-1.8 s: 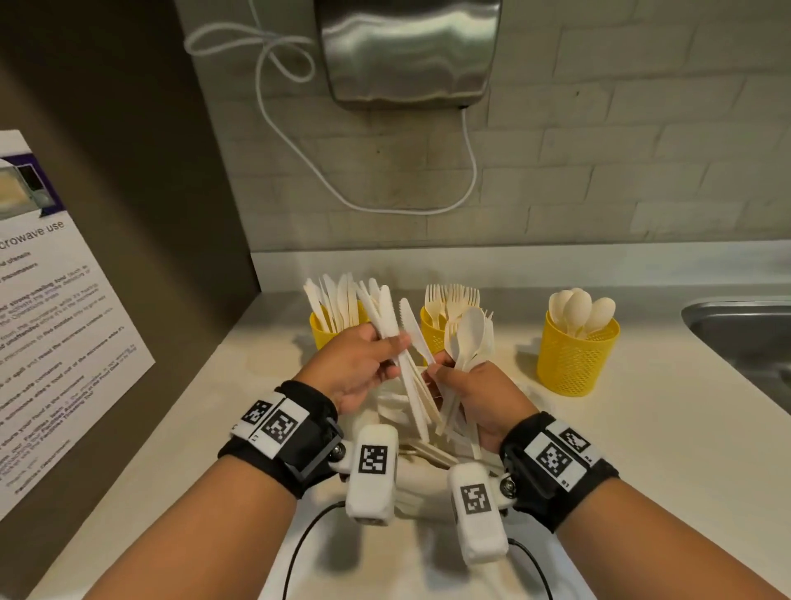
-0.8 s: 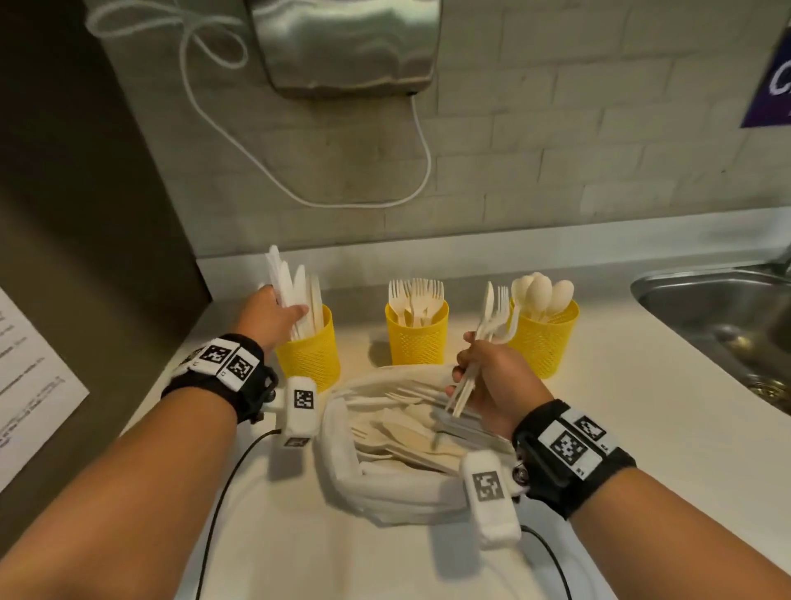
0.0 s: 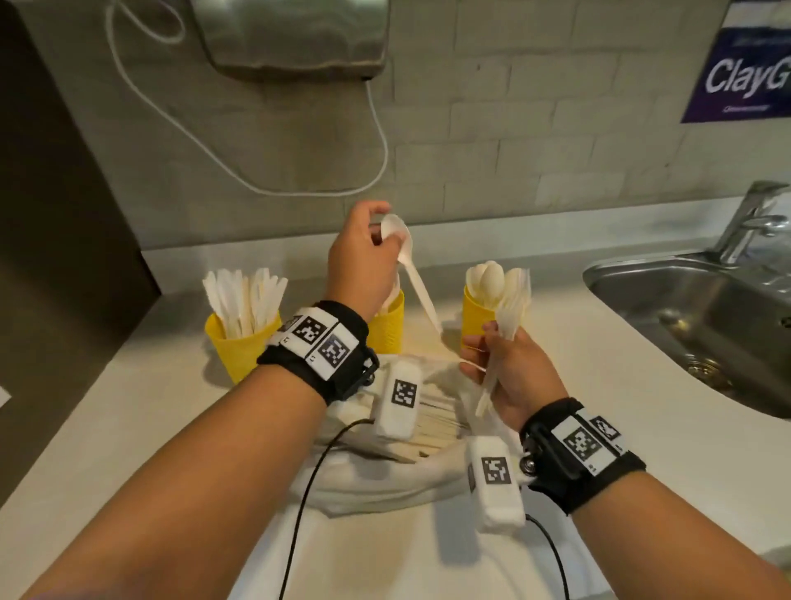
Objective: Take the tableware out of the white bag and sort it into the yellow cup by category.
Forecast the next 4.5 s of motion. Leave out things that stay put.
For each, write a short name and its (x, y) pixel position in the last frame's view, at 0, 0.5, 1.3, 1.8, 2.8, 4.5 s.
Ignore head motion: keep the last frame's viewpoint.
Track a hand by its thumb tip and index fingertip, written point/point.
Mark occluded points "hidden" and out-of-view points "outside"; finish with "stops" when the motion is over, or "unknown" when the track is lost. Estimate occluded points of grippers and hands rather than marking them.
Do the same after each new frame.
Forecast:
small bunch of plastic cutlery, mostly forks: (502, 340) (564, 352) (424, 314) (373, 300) hidden hidden
white plastic spoon: (412, 270) (485, 256) hidden hidden hidden hidden
left hand: (396, 233)/(395, 212) (483, 219)/(480, 210) unknown
right hand: (481, 326)/(471, 326) (553, 337)/(542, 336) unknown

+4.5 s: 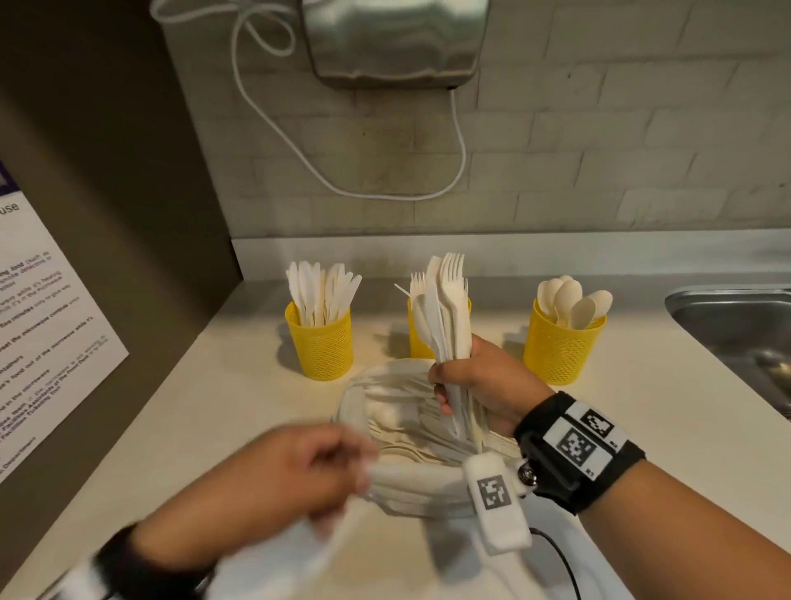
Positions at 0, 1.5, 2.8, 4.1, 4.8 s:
bunch of mixed plastic cutlery: hidden (459, 373) (520, 384) (506, 393) (555, 382)
white plastic knife: hidden (307, 282) (287, 306) stops
few cream plastic spoons: hidden hidden hidden (475, 350) (468, 297)

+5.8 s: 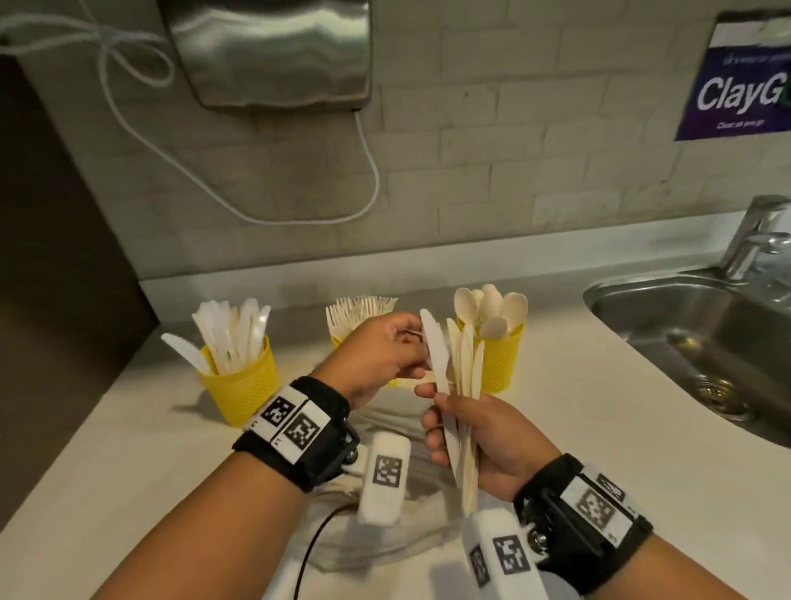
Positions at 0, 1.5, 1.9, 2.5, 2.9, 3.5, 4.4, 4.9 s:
white bag: (402, 526) (402, 526) (402, 526) (402, 526) (358, 489) (353, 498) (351, 508) (373, 521)
bunch of mixed plastic cutlery: (460, 406) hidden (258, 340) hidden hidden hidden hidden hidden
bunch of mixed plastic cutlery: hidden hidden hidden hidden (339, 492) (325, 496) (363, 437) (369, 433)

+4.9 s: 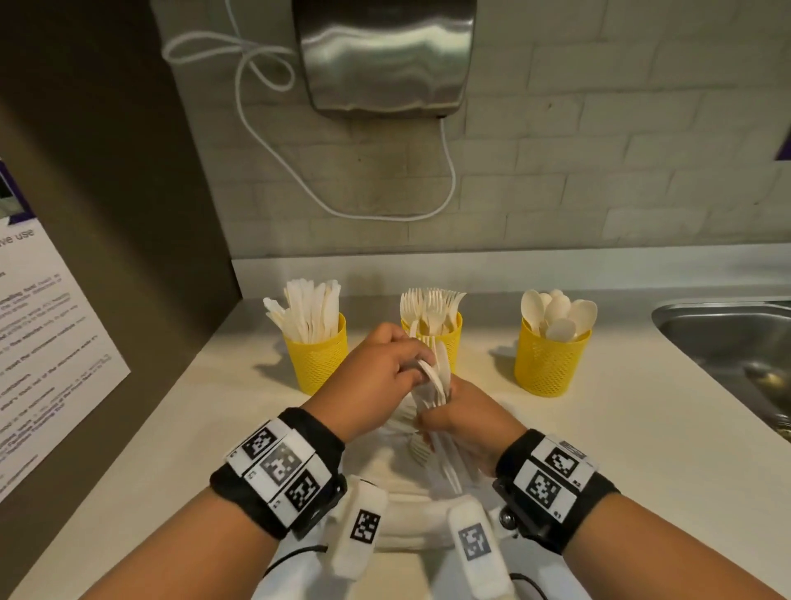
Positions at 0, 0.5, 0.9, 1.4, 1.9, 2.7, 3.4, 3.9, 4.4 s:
bunch of mixed plastic cutlery: (439, 408) (531, 390) (566, 391) (479, 388) (454, 403) (472, 398) (448, 408) hidden hidden
stack of white plastic spoons: (430, 377) (493, 253) (553, 309) hidden hidden hidden hidden hidden hidden
white plastic knife: hidden hidden hidden (465, 370) (431, 379) (313, 313) hidden hidden hidden
few white plastic forks: hidden hidden hidden hidden hidden hidden hidden (444, 388) (427, 286)
cream plastic spoon: hidden hidden hidden hidden hidden hidden hidden (463, 409) (487, 419)
left hand: (421, 369)/(437, 357) (459, 226)/(466, 208) (540, 299)/(544, 295) (461, 335)/(459, 325) (426, 345)/(427, 332) (313, 282)/(311, 271) (444, 373)/(449, 339) (426, 344)/(451, 329) (415, 260)/(425, 245)
right hand: (416, 426)/(399, 390) (503, 395)/(501, 369) (543, 393)/(541, 366) (451, 388)/(450, 371) (429, 385)/(419, 386) (449, 389)/(446, 379) (421, 406)/(412, 396) (440, 388)/(435, 400) (474, 366)/(454, 373)

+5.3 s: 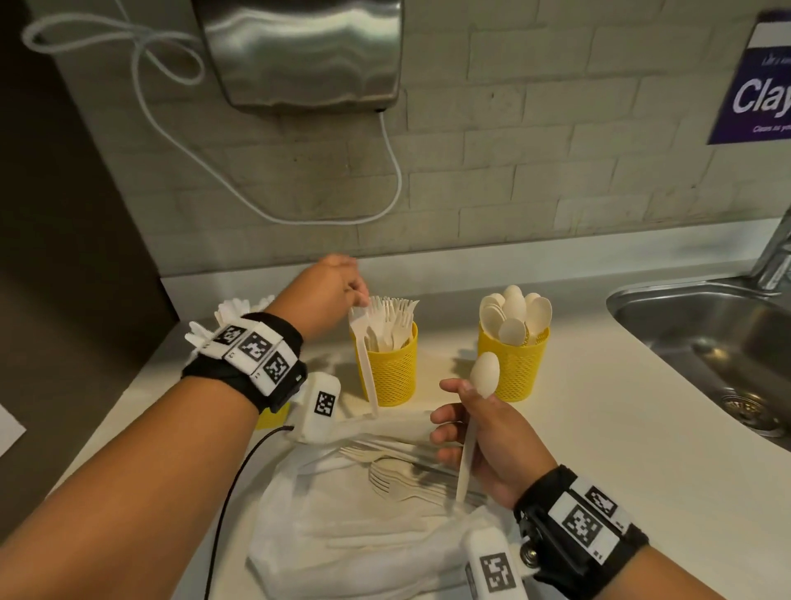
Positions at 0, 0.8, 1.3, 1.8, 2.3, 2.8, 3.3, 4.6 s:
few white plastic forks: (367, 346) (384, 329) hidden hidden hidden hidden hidden hidden
cream plastic spoon: (473, 427) (612, 308) (518, 319) hidden hidden hidden hidden hidden
bunch of mixed plastic cutlery: (408, 473) (408, 473) (408, 473) (408, 473) (359, 507) (355, 503) (369, 462) (373, 461)
left hand: (362, 295)/(361, 299) (362, 351)/(367, 315) unknown
right hand: (458, 378)/(438, 384) (596, 286)/(610, 259) unknown

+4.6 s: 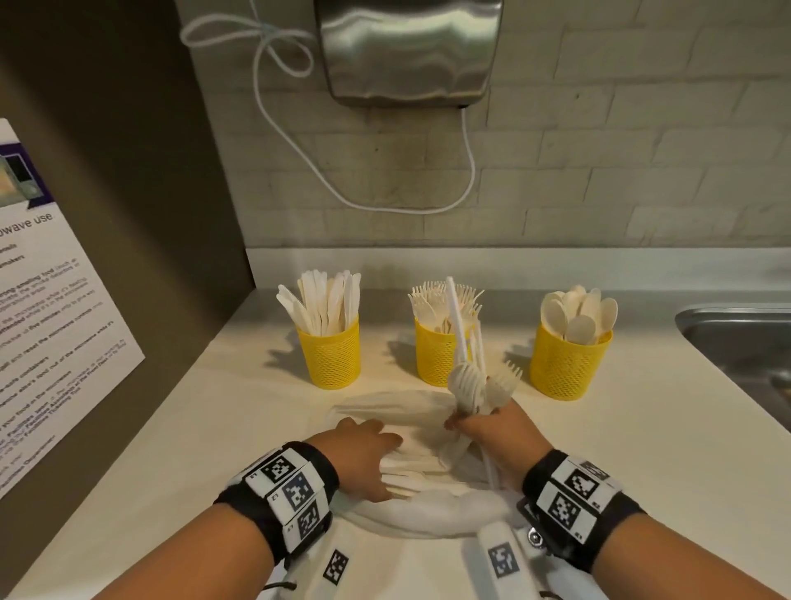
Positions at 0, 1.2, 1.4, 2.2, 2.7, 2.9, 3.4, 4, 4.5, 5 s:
bunch of mixed plastic cutlery: (473, 386) (547, 361) (540, 358) (548, 353) (660, 376) (641, 377) (547, 359) (543, 370) (538, 366) (545, 366)
pair of white plastic forks: hidden (432, 255) (444, 287) hidden hidden hidden hidden hidden hidden hidden
white plastic spoon: hidden hidden hidden (486, 330) (574, 307) (580, 314) hidden hidden hidden hidden
white plastic fork: hidden hidden hidden hidden hidden hidden (497, 358) (426, 279) (462, 306) hidden
cream plastic fork: hidden (539, 386) (533, 390) (547, 399) (647, 428) (625, 427) (547, 405) (542, 403) (518, 374) (441, 282)
left hand: (392, 497)/(400, 439) (414, 228)/(430, 192) (433, 252)/(444, 226) (474, 289)/(489, 281) (566, 278)/(579, 275) (570, 307)/(588, 299) (490, 346)/(501, 318) (407, 249)/(424, 239) (465, 300)/(470, 280) (420, 261)/(433, 235)
right hand: (449, 424)/(448, 404) (503, 363)/(500, 367) (496, 373)/(495, 375) (499, 391)/(492, 393) (602, 405)/(596, 392) (581, 404)/(580, 393) (502, 394)/(494, 397) (506, 381)/(501, 371) (487, 388)/(498, 380) (507, 367)/(504, 378)

